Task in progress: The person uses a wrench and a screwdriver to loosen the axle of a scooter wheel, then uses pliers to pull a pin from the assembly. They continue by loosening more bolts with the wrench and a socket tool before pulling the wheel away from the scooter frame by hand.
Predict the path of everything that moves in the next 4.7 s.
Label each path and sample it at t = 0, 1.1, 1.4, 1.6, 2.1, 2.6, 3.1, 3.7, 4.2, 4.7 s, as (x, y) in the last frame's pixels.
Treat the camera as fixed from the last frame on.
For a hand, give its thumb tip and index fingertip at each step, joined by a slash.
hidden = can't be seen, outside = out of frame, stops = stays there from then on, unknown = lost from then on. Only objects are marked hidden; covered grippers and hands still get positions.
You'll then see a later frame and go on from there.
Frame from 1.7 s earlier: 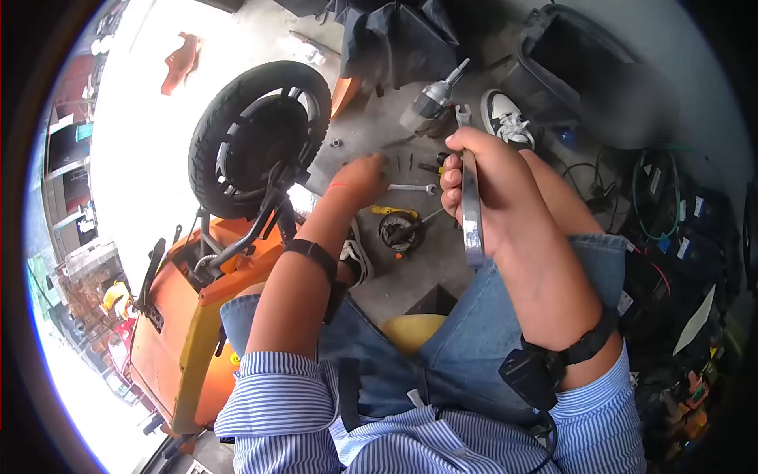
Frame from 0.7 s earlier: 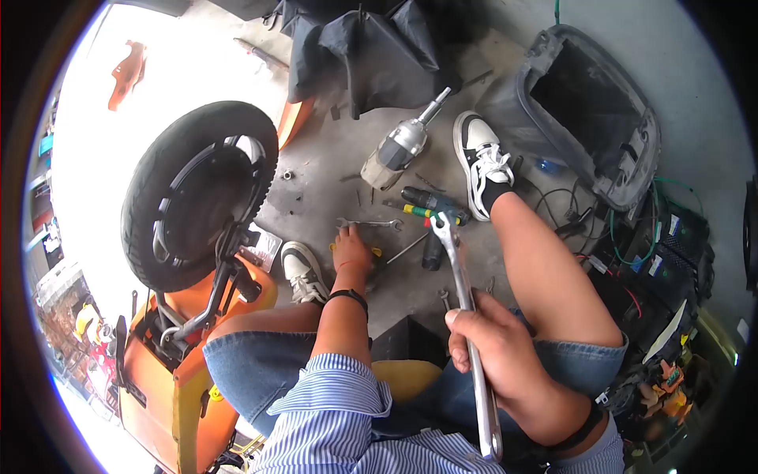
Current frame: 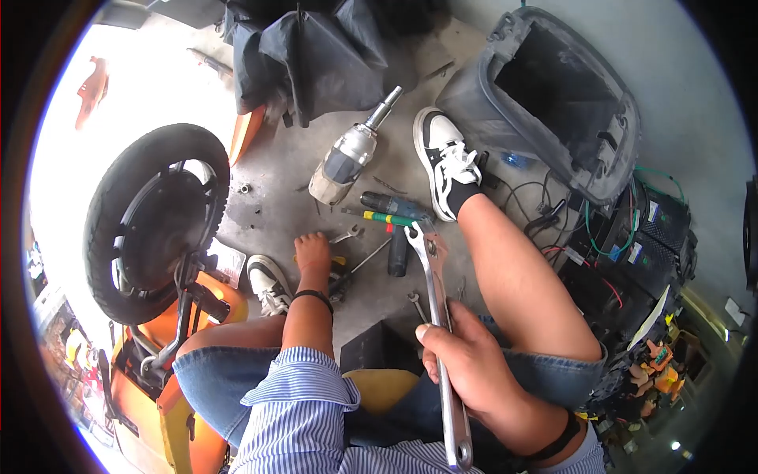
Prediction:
large adjustable wrench: (447, 350) (306, 426) (334, 337) (354, 293) (339, 372) stops
silver combination wrench: (426, 267) hidden hidden hidden (329, 290) hidden hidden hidden hidden hidden
small open-end wrench: (342, 237) (205, 378) (184, 365) (204, 364) (225, 360) (289, 358) (218, 289) (205, 289) (201, 291) (197, 295)
left hand: (320, 242)/(317, 241) (216, 403)/(213, 390) (200, 396)/(196, 385) (210, 394)/(207, 382) (228, 386)/(222, 371) (310, 436)/(301, 418) (285, 411)/(273, 398) (291, 401)/(277, 384) (278, 398)/(267, 382) (283, 389)/(281, 374)
right hand: (422, 328)/(427, 329) (315, 358)/(329, 358) (352, 315)/(361, 295) (388, 293)/(392, 281) (308, 280)/(317, 268) (285, 377)/(288, 368) (219, 299)/(232, 294) (209, 298)/(219, 291) (206, 299)/(219, 292) (216, 309)/(220, 306)

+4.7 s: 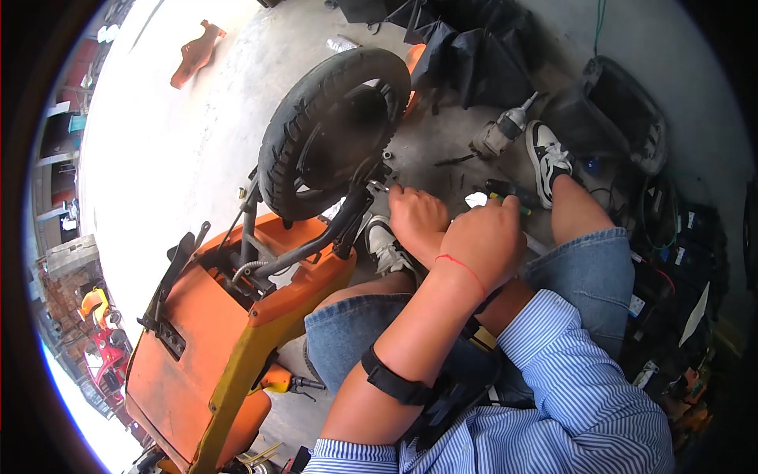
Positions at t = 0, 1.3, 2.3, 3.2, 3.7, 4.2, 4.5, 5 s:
small open-end wrench: (383, 187) (382, 187) (386, 192) (396, 200) (385, 193) (386, 185) stops
left hand: (507, 227)/(504, 216) (524, 227)/(517, 209) (531, 222)/(525, 208) (512, 216)/(510, 204) (512, 221)/(507, 207) (510, 220)/(505, 205) (513, 220)/(508, 206) (515, 219)/(513, 207)

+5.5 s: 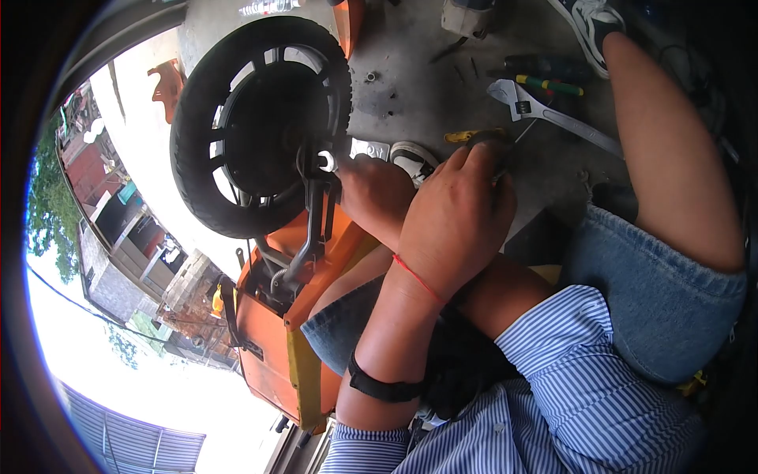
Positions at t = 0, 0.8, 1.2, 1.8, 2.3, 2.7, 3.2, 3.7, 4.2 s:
silver combination wrench: hidden hidden hidden hidden hidden (419, 176) (342, 186) hidden hidden
right hand: (352, 178)/(348, 173) (349, 178)/(349, 179) (343, 175)/(347, 174) (330, 173)/(344, 170) (335, 175)/(339, 173) (347, 179)/(343, 171) (328, 172)/(340, 173) stops

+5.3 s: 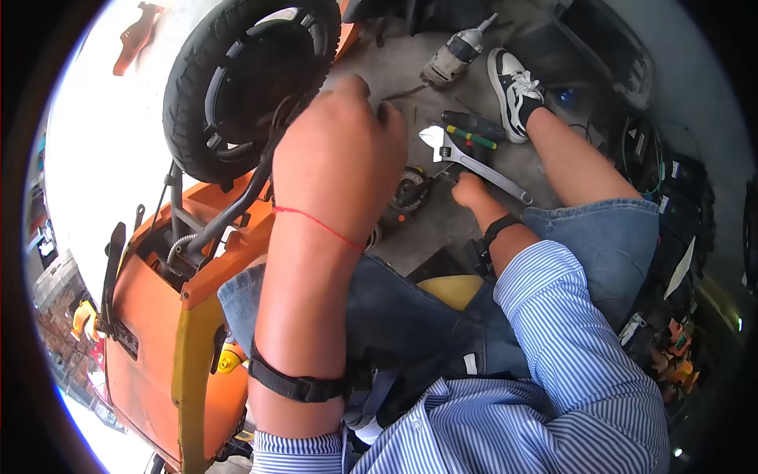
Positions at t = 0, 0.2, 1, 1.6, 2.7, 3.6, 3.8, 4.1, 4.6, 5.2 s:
silver combination wrench: hidden hidden hidden (445, 151) (396, 187) (386, 185) stops
long black-handled screwdriver: (441, 174) (442, 177) (448, 194) (417, 175) (374, 173) stops
left hand: (383, 104)/(355, 107) (423, 114)/(393, 104) (384, 91)/(350, 84) (373, 138)/(350, 160) (345, 147)/(341, 157) (344, 148)/(335, 160) (343, 147)/(334, 159) (341, 148)/(331, 159) stops
right hand: (457, 186)/(459, 181) (432, 181)/(435, 171) (441, 201)/(451, 205) (445, 183)/(426, 169) (411, 212)/(396, 180) (402, 209)/(391, 187) (399, 206)/(390, 186) (402, 209)/(387, 181) stops

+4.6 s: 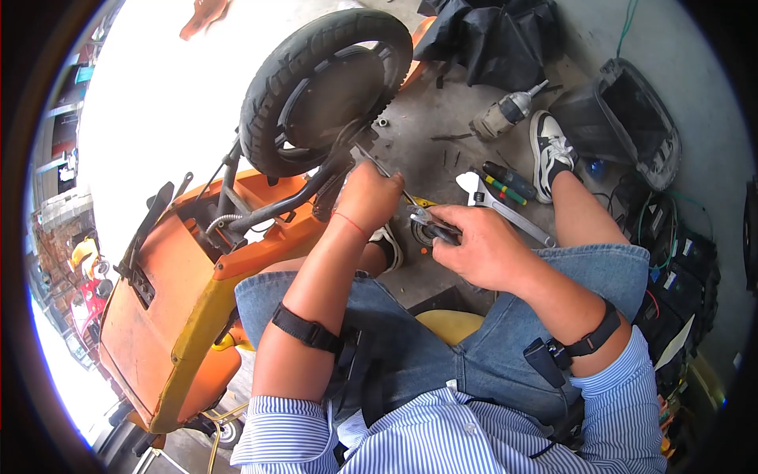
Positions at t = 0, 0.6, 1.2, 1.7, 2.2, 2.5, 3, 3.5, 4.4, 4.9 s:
left hand: (394, 176)/(377, 180) (394, 177)/(377, 182) (392, 177)/(374, 183) (394, 177)/(376, 183) (395, 180)/(379, 187) (394, 178)/(378, 187) (394, 179)/(377, 186) (400, 182)/(388, 191) (405, 173)/(394, 181) (400, 182)/(388, 190)

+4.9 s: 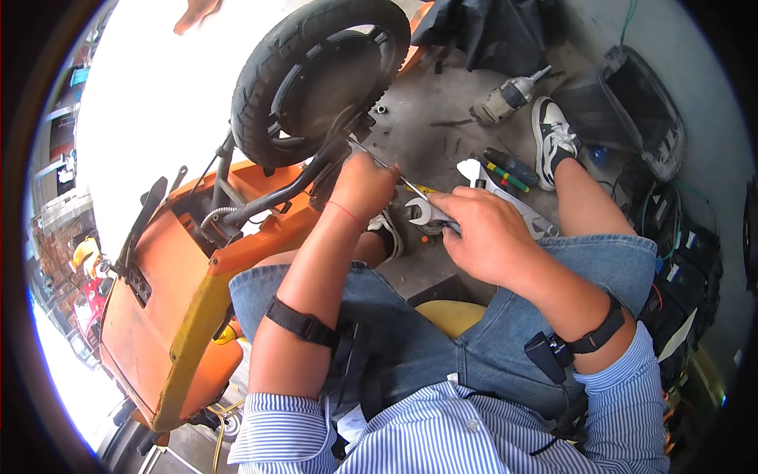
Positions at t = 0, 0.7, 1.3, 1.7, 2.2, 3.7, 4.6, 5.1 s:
silver combination wrench: (432, 213) hidden hidden (537, 382) (456, 364) hidden hidden (483, 329)
long black-handled screwdriver: (416, 191) (442, 211) (525, 363) (528, 351) (477, 309) (406, 403) (511, 285) (484, 296)
left hand: (397, 169)/(385, 177) (428, 172)/(404, 148) (162, 399)/(143, 372) (195, 362)/(185, 333) (172, 294)/(178, 277) (329, 289)/(310, 254) (298, 316)/(282, 277) (385, 348)/(395, 295)
right hand: (453, 230)/(436, 198) (473, 243)/(472, 231) (527, 377)/(519, 366) (538, 355)/(535, 342) (460, 332)/(453, 316) (381, 422)/(366, 411) (509, 267)/(509, 266) (475, 302)/(463, 286)

